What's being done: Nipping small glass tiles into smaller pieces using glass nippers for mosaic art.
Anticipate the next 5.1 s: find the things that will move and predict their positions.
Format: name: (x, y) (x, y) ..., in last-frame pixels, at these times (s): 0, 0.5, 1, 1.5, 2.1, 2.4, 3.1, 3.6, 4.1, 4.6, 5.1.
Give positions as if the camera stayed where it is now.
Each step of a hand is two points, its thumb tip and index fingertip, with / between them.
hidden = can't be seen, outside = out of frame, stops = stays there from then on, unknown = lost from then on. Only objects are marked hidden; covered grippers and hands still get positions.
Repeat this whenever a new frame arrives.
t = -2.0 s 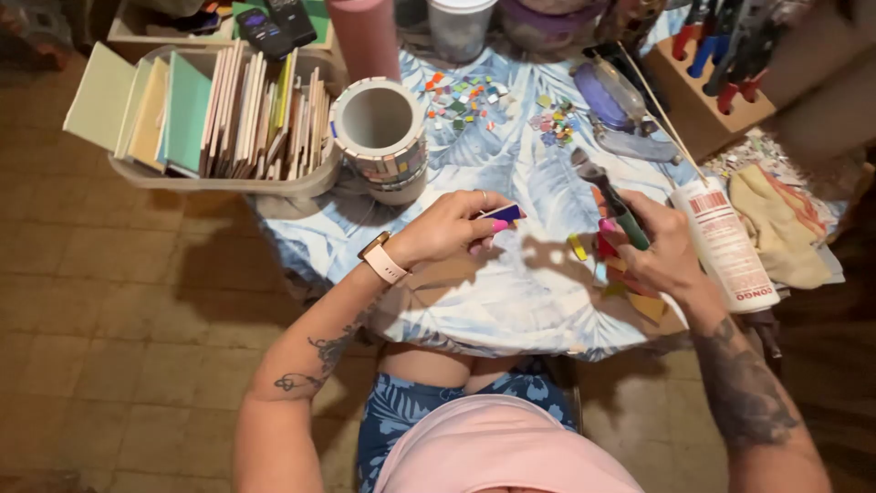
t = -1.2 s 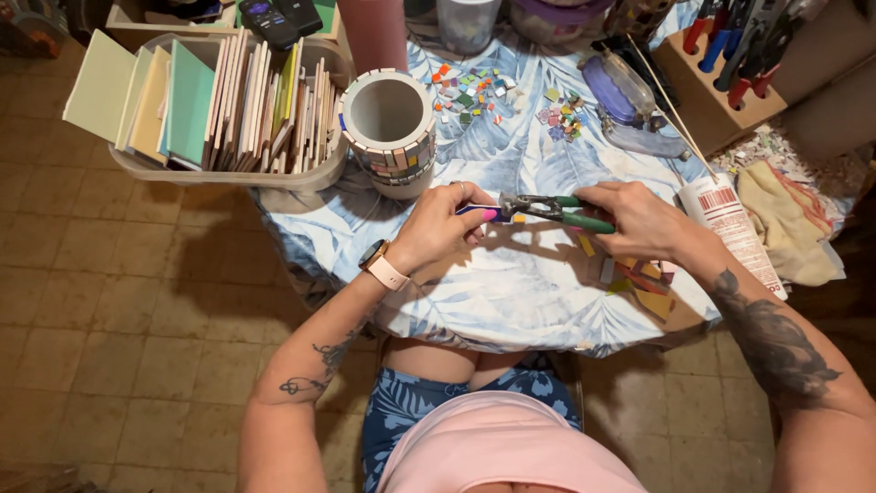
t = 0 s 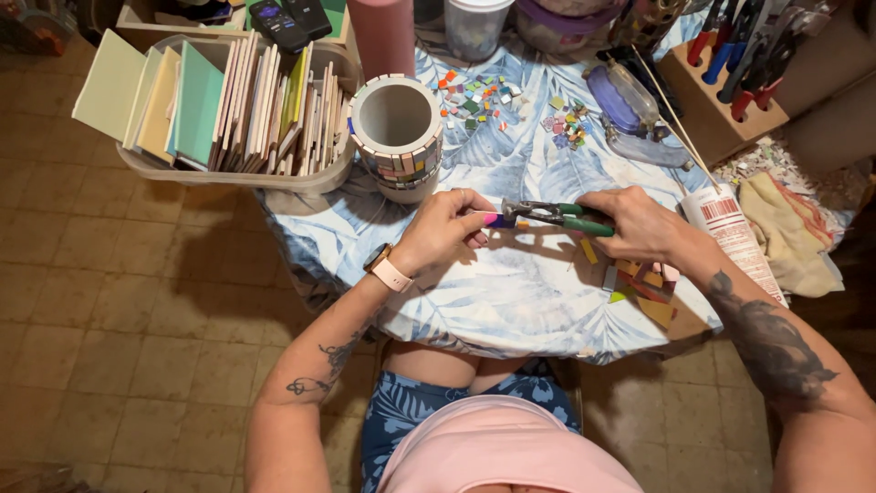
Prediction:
green-handled tile nippers: (556, 215) (552, 213) (558, 201) (614, 211) (606, 232) (615, 228) (585, 250) (573, 266) stops
long dark blue tile strip: (483, 216) (480, 215) (478, 215) (405, 236) stops
small dark blue square tile: hidden hidden (491, 220) (495, 223) (495, 223) (492, 223) (508, 237) (518, 251) (517, 255) stops
left hand: (488, 218)/(494, 213) (487, 212)/(491, 211) (487, 210)/(491, 209) (415, 237)/(414, 232) (498, 236)/(485, 219) (494, 235)/(481, 223) (511, 239)/(513, 225) (514, 248)/(513, 236) (514, 254)/(513, 242) stops
right hand: (588, 238)/(578, 217) (579, 232)/(575, 216) (588, 223)/(580, 206) (634, 237)/(623, 214) (611, 265)/(606, 238) (618, 266)/(612, 238) (605, 280)/(601, 253) (600, 294)/(585, 259) (605, 295)/(586, 257) (601, 294)/(581, 261) (596, 288)/(580, 256)

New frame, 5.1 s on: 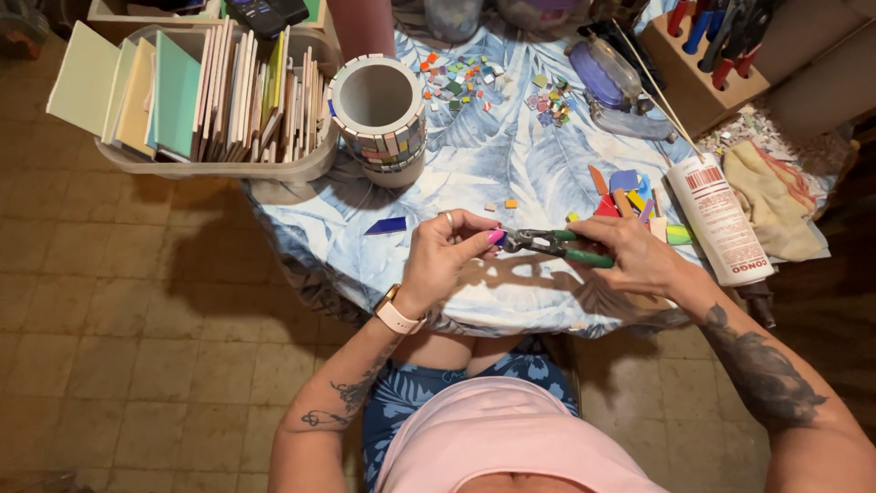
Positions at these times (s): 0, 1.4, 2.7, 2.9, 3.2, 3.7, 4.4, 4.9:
green-handled tile nippers: (556, 245) (563, 246) (561, 248) (560, 249) (560, 249) (559, 249) (627, 228) (615, 227)
small dark blue square tile: (501, 240) (509, 243) (503, 247) (503, 248) (502, 247) (502, 248) (498, 232) (507, 215)
left hand: (496, 234)/(494, 223) (506, 232)/(500, 257) (499, 238)/(494, 263) (498, 238)/(493, 263) (497, 238)/(492, 263) (496, 239)/(492, 264) (485, 204)/(514, 225) (510, 197)/(521, 198)
right hand: (584, 264)/(567, 233) (589, 269)/(573, 239) (585, 270)/(571, 239) (585, 269)/(571, 238) (585, 270)/(570, 239) (582, 269)/(570, 242) (593, 263)/(581, 244) (586, 260)/(577, 244)

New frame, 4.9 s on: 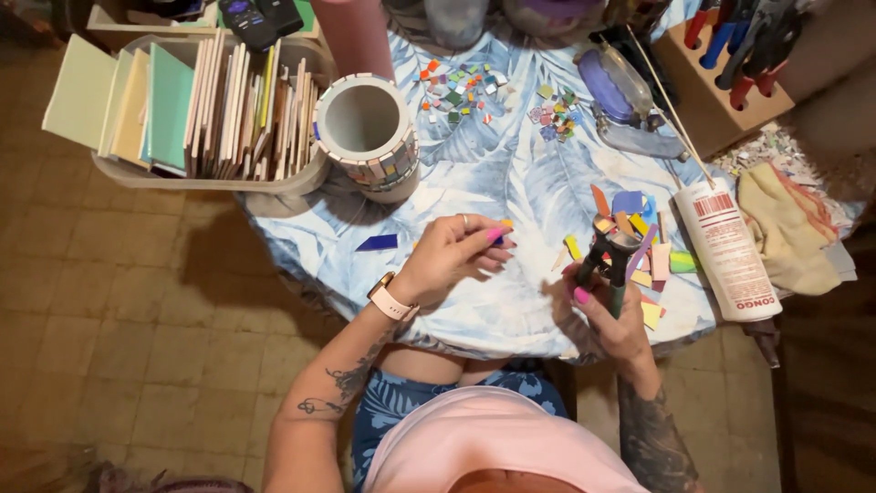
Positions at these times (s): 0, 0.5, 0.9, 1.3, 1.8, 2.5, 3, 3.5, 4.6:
green-handled tile nippers: (609, 260) (600, 266) (601, 266) (601, 266) (604, 266) (599, 266) (592, 261) (567, 253) (531, 251)
small dark blue square tile: (498, 241) (501, 200) stops
small yellow-orange tile chip: hidden hidden hidden (493, 216) (489, 211) (491, 220) (492, 226) (514, 266) (511, 263)
left hand: (499, 227)/(512, 226) (502, 199)/(505, 199) (491, 230)/(483, 220) (496, 219)/(487, 218) (456, 255)/(454, 250) (479, 226)/(483, 210) (490, 231)/(500, 212) (519, 268)/(516, 255) (508, 259)/(510, 276)
right hand: (577, 293)/(569, 275) (572, 292)/(568, 281) (573, 292)/(568, 275) (571, 295)/(566, 274) (572, 295)/(568, 281) (568, 299)/(565, 276) (562, 295)/(562, 277) (523, 277)/(539, 246) (518, 272)/(530, 242)

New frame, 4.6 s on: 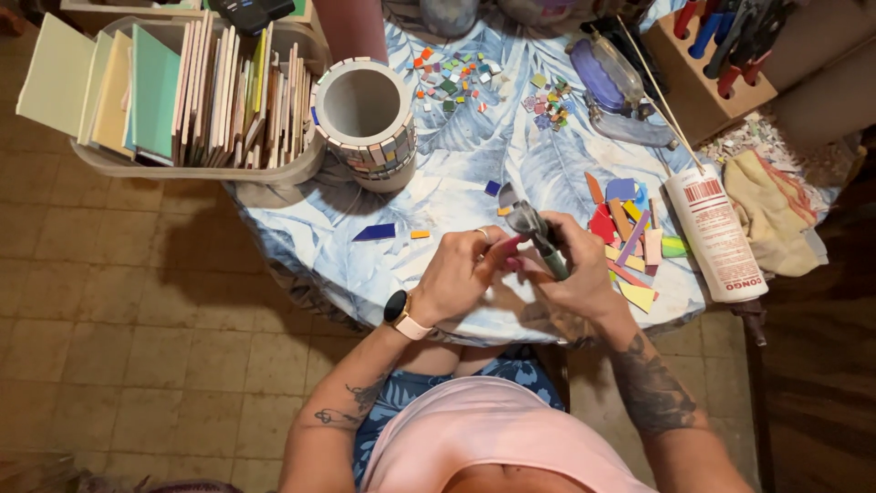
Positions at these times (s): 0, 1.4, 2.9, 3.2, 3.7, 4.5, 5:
green-handled tile nippers: (534, 233) (561, 241) (562, 247) (562, 248) (565, 250) stops
left hand: (511, 241)/(513, 258) (509, 220)/(496, 244) (510, 228)/(498, 252) (509, 228)/(497, 252) (512, 230)/(502, 253) stops
right hand: (520, 254)/(532, 224) (580, 267)/(573, 231) (587, 271)/(569, 241) (585, 272)/(569, 240) (587, 274)/(571, 240) (591, 278)/(575, 245) (591, 280)/(574, 251)

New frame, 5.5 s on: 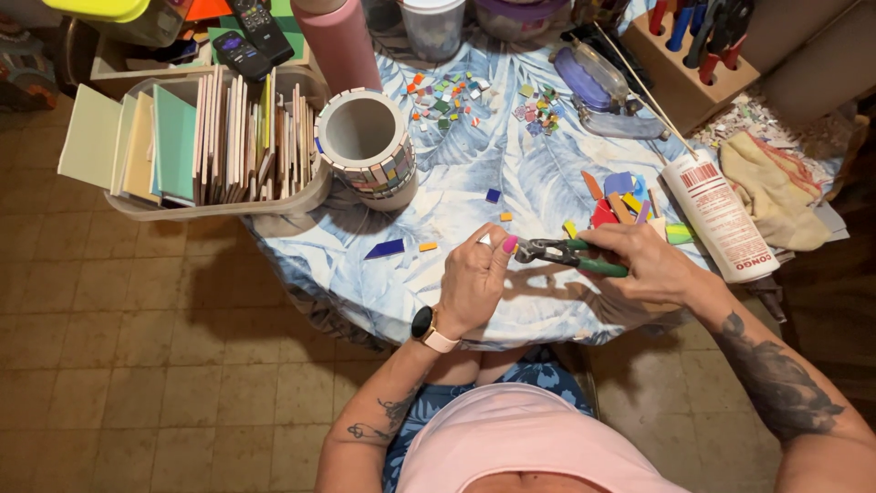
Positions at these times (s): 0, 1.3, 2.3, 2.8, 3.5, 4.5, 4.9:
green-handled tile nippers: (568, 253) (567, 257) (583, 231) (597, 222) (601, 223) (600, 225) (595, 233)
small yellow-orange tile chip: (515, 245) (512, 248) (495, 224) (502, 216) (497, 205) (490, 213) (487, 216)
small yellow-orange tile chip: (505, 216) (505, 216) (505, 216) (505, 216) (505, 216) (513, 213) (522, 235)
left hand: (511, 239)/(503, 261) (508, 243)/(503, 265) (470, 196)/(508, 208) (497, 213)/(507, 202) (494, 209)/(499, 204) (519, 213)/(520, 211) (520, 232)/(517, 222)
right hand: (597, 276)/(574, 244) (592, 282)/(575, 251) (560, 262)/(550, 252) (562, 257)/(554, 243) (568, 260)/(559, 243) (568, 261)/(559, 246) (567, 273)/(560, 256)

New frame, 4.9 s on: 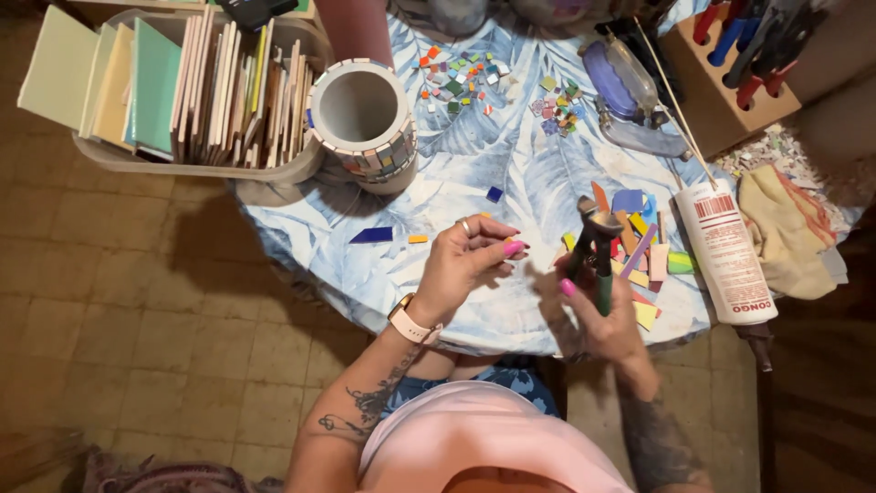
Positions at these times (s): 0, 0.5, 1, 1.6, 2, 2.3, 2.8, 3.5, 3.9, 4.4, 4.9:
green-handled tile nippers: (594, 252) (564, 264) (563, 270) (561, 270) (562, 272) (564, 277) (566, 282) stops
small yellow-orange tile chip: (517, 244) (508, 252) (505, 256) (503, 260) (503, 261) (507, 270) stops
left hand: (515, 241)/(515, 229) (503, 253)/(500, 239) (503, 255)/(498, 246) (495, 261)/(495, 253) (480, 244)/(491, 260) (498, 264)/(494, 283) stops
right hand: (558, 290)/(553, 269) (591, 298)/(582, 250) (600, 297)/(578, 253) (596, 300)/(576, 257) (593, 307)/(575, 263) (597, 306)/(574, 271) (606, 313)/(576, 276) (596, 313)/(579, 284) (601, 310)/(577, 280) (595, 315)/(572, 271) (595, 313)/(573, 272)

